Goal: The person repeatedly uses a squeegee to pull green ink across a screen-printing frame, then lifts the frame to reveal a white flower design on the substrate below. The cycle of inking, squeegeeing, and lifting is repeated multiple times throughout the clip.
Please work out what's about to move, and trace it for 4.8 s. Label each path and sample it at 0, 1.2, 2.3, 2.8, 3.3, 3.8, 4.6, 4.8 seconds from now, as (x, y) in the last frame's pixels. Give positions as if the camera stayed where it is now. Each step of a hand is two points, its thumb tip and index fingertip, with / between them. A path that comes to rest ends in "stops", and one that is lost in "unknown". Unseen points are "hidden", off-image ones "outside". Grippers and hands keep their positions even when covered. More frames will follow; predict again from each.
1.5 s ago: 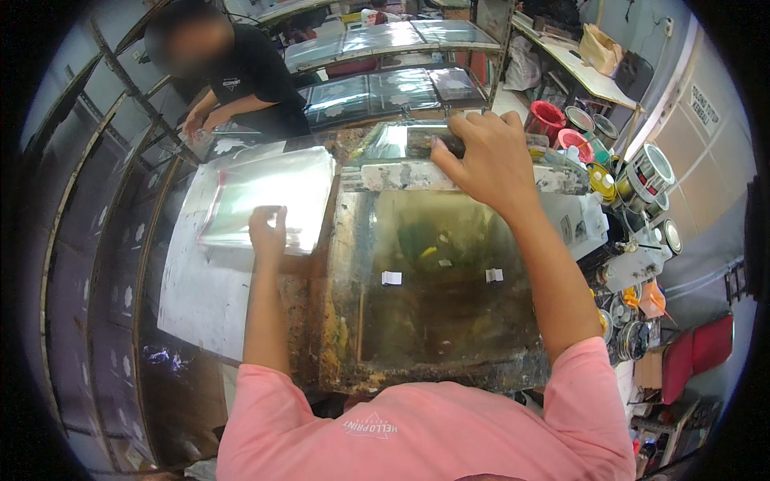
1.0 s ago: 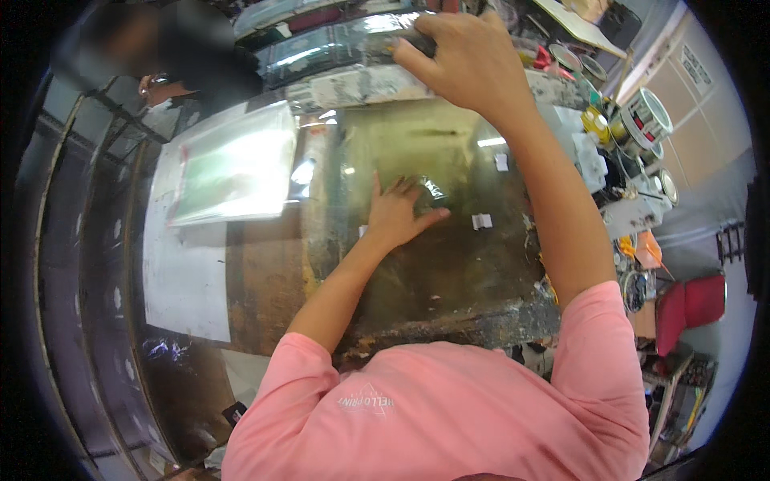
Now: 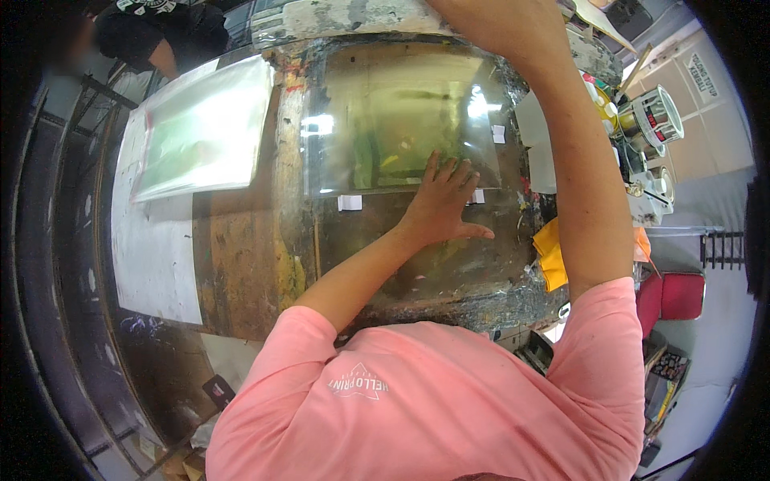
wooden screen-printing frame: (403, 14) (418, 53) (414, 120) (423, 118) (446, 70) (443, 11) (436, 3) (412, 7)
wooden squeegee: hidden (413, 16) (403, 68) (425, 151) (421, 40) (416, 6) outside outside
clear plastic sheet: (403, 135) (408, 137) (408, 137) (408, 137) (408, 137) (417, 136) (270, 130) (222, 122)
left hand: (489, 238)/(474, 172) (412, 156)/(370, 118) (376, 229)/(325, 177) (374, 221)/(321, 173) (355, 142)/(290, 103) (370, 196)/(319, 170) (196, 153)/(177, 128) (179, 150)/(156, 134)
right hand: outside (414, 15)/(447, 3) (387, 72)/(401, 66) (401, 161)/(416, 146) (401, 40)/(429, 30) outside outside outside

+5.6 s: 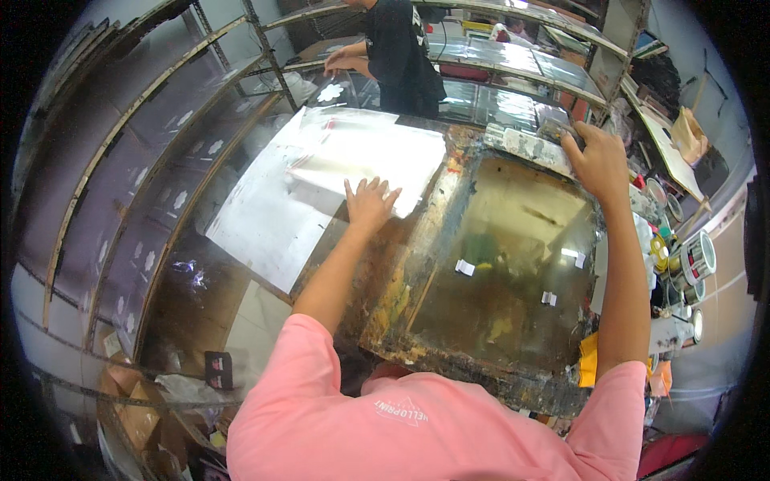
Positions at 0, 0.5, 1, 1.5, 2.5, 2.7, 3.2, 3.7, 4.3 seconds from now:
wooden screen-printing frame: (541, 144) (549, 146) (566, 154) (564, 152) (558, 160) stops
clear plastic sheet: (367, 162) (374, 164) (510, 224) (516, 233) stops
left hand: (396, 194)/(384, 183) (404, 179)/(395, 180) (536, 302)/(527, 258) (540, 327)/(540, 277) (533, 320)/(528, 280) (532, 322)/(530, 280) (539, 327)/(538, 280) (540, 328)/(540, 282) (543, 303)/(536, 261)
right hand: (566, 136)/(577, 136) (563, 131)/(574, 131) (563, 119)/(578, 132) (567, 108)/(579, 119) (568, 116)/(580, 125) (568, 116)/(580, 124) (567, 117)/(578, 126) (566, 116)/(578, 128) (568, 123)/(583, 137)

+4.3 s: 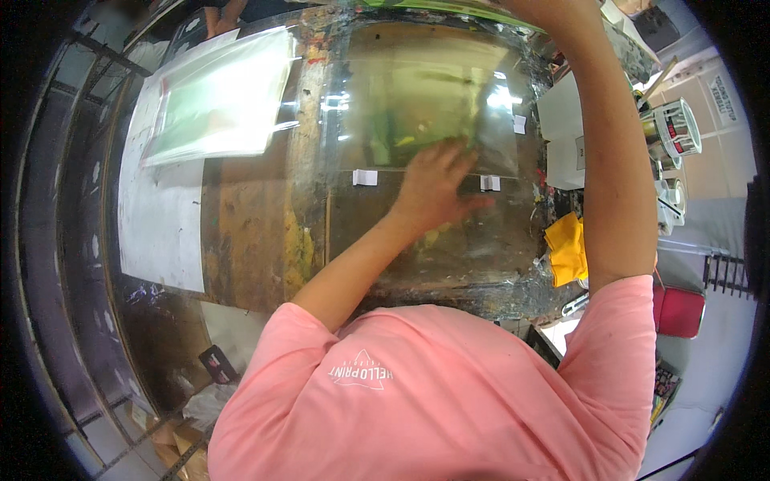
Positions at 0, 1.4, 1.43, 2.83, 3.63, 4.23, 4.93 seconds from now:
wooden screen-printing frame: (451, 7) (434, 102) (434, 99) outside outside outside outside
clear plastic sheet: (421, 118) hidden hidden (459, 88) (228, 83) (137, 57) (137, 57)
clear plastic sheet: hidden hidden hidden hidden hidden (255, 102) (425, 114)
left hand: (484, 194)/(460, 140) (383, 207)/(340, 153) (382, 205)/(340, 153) (402, 125)/(370, 94) (176, 132)/(146, 128) (333, 116)/(329, 101) (501, 219)/(487, 149)
right hand: outside (413, 55)/(427, 49) (413, 59)/(427, 52) outside outside outside outside

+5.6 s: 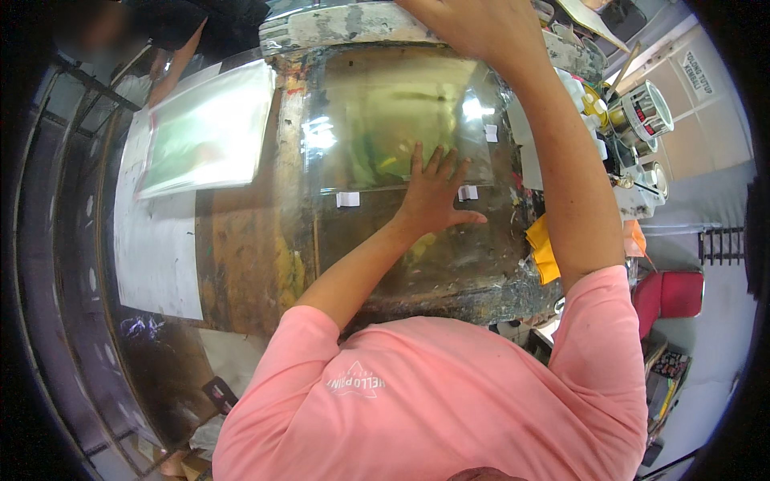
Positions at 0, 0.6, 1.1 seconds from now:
wooden screen-printing frame: (409, 24) (412, 108) (408, 118)
wooden squeegee: hidden (416, 130) (414, 169)
left hand: (483, 223)/(464, 157) (367, 179)/(331, 145) (372, 225)/(326, 178)
right hand: outside (408, 140)/(418, 103) (399, 184)/(410, 168)

